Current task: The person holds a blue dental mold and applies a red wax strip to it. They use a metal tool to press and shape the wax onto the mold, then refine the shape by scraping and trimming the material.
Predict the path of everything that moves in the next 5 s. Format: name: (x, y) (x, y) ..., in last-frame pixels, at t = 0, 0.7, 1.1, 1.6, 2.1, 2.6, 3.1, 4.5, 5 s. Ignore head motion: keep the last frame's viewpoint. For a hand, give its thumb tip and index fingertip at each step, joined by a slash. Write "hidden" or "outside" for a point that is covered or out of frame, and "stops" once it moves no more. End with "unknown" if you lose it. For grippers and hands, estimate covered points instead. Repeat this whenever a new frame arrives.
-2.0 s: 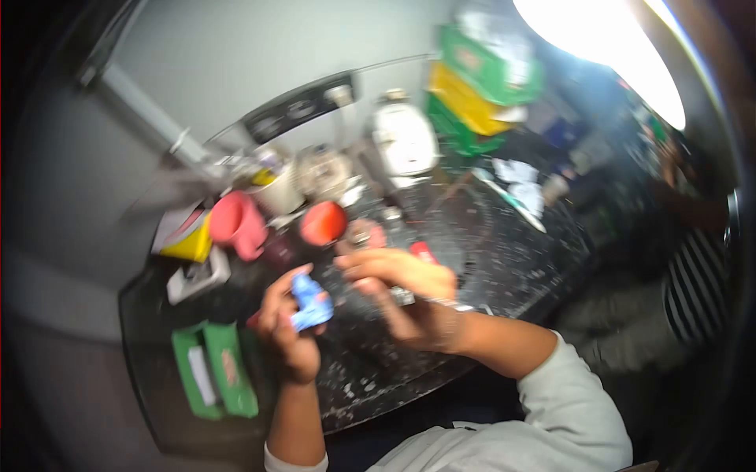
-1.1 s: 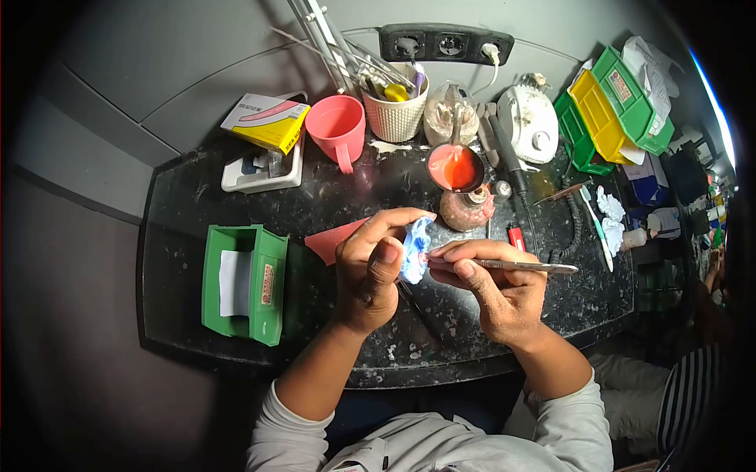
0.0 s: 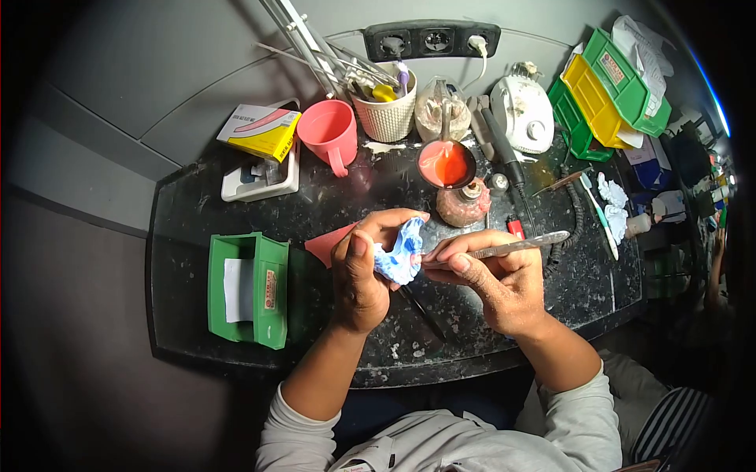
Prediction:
blue dental mold: (403, 253) (390, 249) (389, 246) (403, 230) (412, 223) (422, 234) (420, 235) stops
metal wax carving tool: (501, 249) (522, 231) (521, 239) (538, 248) (546, 242) (475, 239) (486, 284) stops
left hand: (346, 230)/(416, 213) (327, 211)/(414, 205) (332, 207)/(415, 198) (355, 217)/(403, 175) (396, 225)/(400, 171) (431, 239)/(425, 200) (428, 236)/(422, 199) (434, 242)/(424, 207) (431, 240)/(423, 210)
right hand: (458, 256)/(442, 253) (485, 251)/(477, 249) (474, 254)/(468, 252) (484, 247)/(483, 236) (495, 231)/(493, 228) (484, 241)/(472, 215) (459, 260)/(449, 227) stops

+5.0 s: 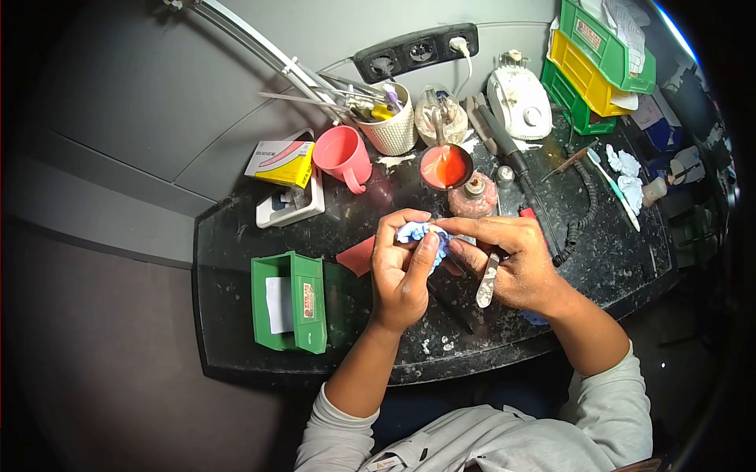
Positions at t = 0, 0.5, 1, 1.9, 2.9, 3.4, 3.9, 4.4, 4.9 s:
blue dental mold: (425, 238) (433, 241) (446, 239) (433, 238) (436, 233) (436, 237) (430, 243) (418, 248) (419, 245)
metal wax carving tool: (489, 271) (495, 261) (500, 260) (518, 252) (520, 264) (519, 264) (518, 254) (498, 269) (497, 267)
left hand: (433, 237)/(423, 212) (438, 235)/(429, 208) (430, 240)/(442, 196) (462, 272)/(434, 200) (461, 265)/(431, 203) (451, 267)/(439, 198) (445, 265)/(429, 205) (438, 270)/(416, 211) (439, 268)/(417, 210)
right hand: (456, 246)/(447, 222) (461, 235)/(454, 221) (472, 222)/(467, 211) (469, 244)/(470, 223) (466, 244)/(466, 228) (468, 239)/(470, 227) (468, 234)/(466, 227) (449, 253)/(447, 244) (449, 256)/(446, 245)

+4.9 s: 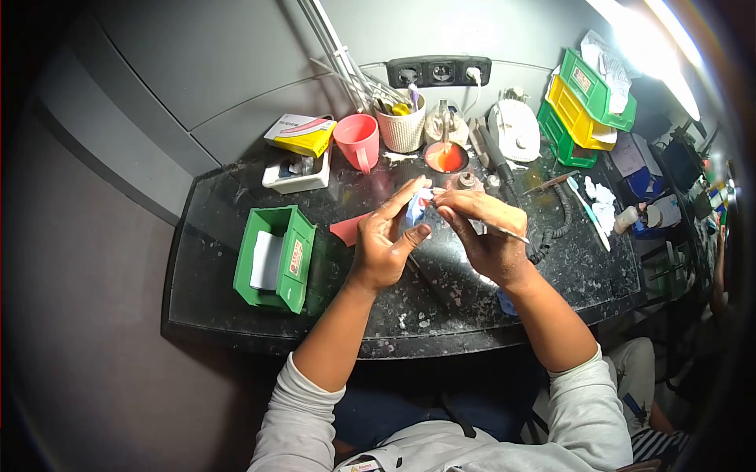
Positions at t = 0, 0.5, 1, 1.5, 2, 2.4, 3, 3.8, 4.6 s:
blue dental mold: (418, 205) (420, 203) (409, 216) (407, 219) (409, 221) (409, 219) (423, 210) stops
metal wax carving tool: (484, 223) (513, 207) (484, 235) (482, 242) (482, 243) (478, 243) (490, 215) stops
left hand: (433, 226)/(421, 178) (414, 207)/(424, 176) (381, 199)/(421, 184) (380, 204)/(421, 188) (375, 200)/(417, 191) (378, 198)/(421, 190) (435, 224)/(426, 182) stops
right hand: (445, 211)/(445, 197) (473, 191)/(469, 182) (438, 229)/(440, 212) (438, 231)/(440, 217) (441, 231)/(440, 217) (442, 230)/(440, 215) (452, 208)/(451, 203) stops

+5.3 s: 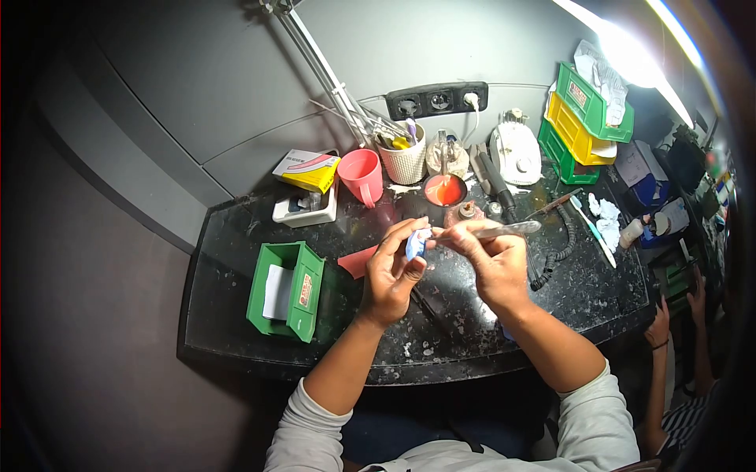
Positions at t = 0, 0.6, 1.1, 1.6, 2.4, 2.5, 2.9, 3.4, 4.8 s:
blue dental mold: (417, 243) (410, 258) (414, 269) (418, 278) (418, 280) (418, 279) (417, 280) (417, 277) (422, 252)
metal wax carving tool: (489, 232) (495, 230) (481, 239) (447, 256) (444, 279) (444, 280) (442, 282) (451, 279) (494, 231)
left hand: (421, 256)/(424, 218) (378, 224)/(420, 231) (394, 234)/(420, 229) (415, 247)/(418, 226) (417, 243)/(422, 224) (416, 243)/(423, 224) (413, 248)/(417, 227) (411, 248)/(414, 221) (393, 230)/(417, 209)
right hand: (457, 230)/(448, 229) (460, 230)/(453, 227) (455, 234)/(442, 231) (430, 272)/(430, 259) (431, 266)/(430, 257) (431, 266)/(430, 257) (431, 267)/(431, 258) (435, 262)/(435, 251) (454, 238)/(445, 234)

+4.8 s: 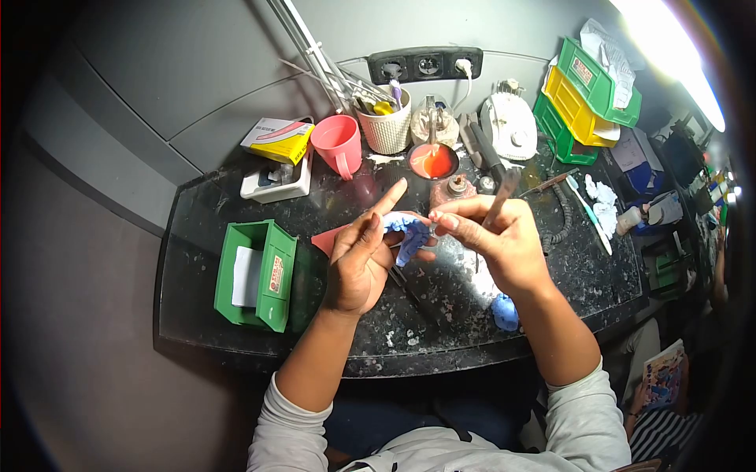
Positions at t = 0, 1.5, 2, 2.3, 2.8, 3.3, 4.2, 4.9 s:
blue dental mold: (408, 232) (411, 243) (412, 244) (411, 245) (412, 243) (413, 241) (407, 248) (383, 233)
metal wax carving tool: (495, 212) (452, 273) (451, 272) (449, 273) (445, 271) (441, 275) (444, 269) (500, 226)
left hand: (373, 207)/(401, 182) (401, 224)/(410, 191) (409, 232)/(414, 191) (412, 234)/(416, 191) (413, 232)/(416, 194) (425, 241)/(421, 200) (407, 231)/(413, 193) (388, 218)/(394, 203)
right hand: (447, 219)/(436, 213) (431, 244)/(433, 225) (434, 242)/(436, 228) (437, 242)/(436, 231) (434, 246)/(433, 233) (433, 246)/(431, 235) (427, 246)/(431, 234) (487, 192)/(450, 205)

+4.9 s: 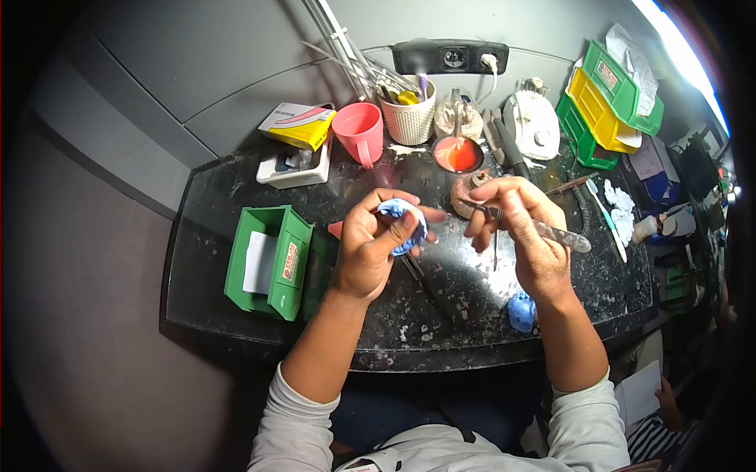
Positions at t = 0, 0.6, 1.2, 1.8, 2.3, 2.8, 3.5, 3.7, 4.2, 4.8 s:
blue dental mold: (405, 224) (414, 220) (415, 247) (414, 246) (414, 252) (416, 245) (414, 245) (413, 248) stops
metal wax carving tool: (527, 225) (507, 227) (503, 291) (498, 292) (493, 293) (497, 283) stops
left hand: (412, 209)/(418, 195) (407, 211)/(424, 185) (398, 272)/(432, 203) (398, 271)/(434, 209) (388, 271)/(440, 216) (397, 261)/(433, 203) (404, 256)/(436, 198) (395, 261)/(434, 202) (385, 261)/(439, 206) (390, 265)/(442, 209)
right hand: (516, 190)/(478, 200) (463, 223)/(460, 205) (447, 275)/(446, 259) stops

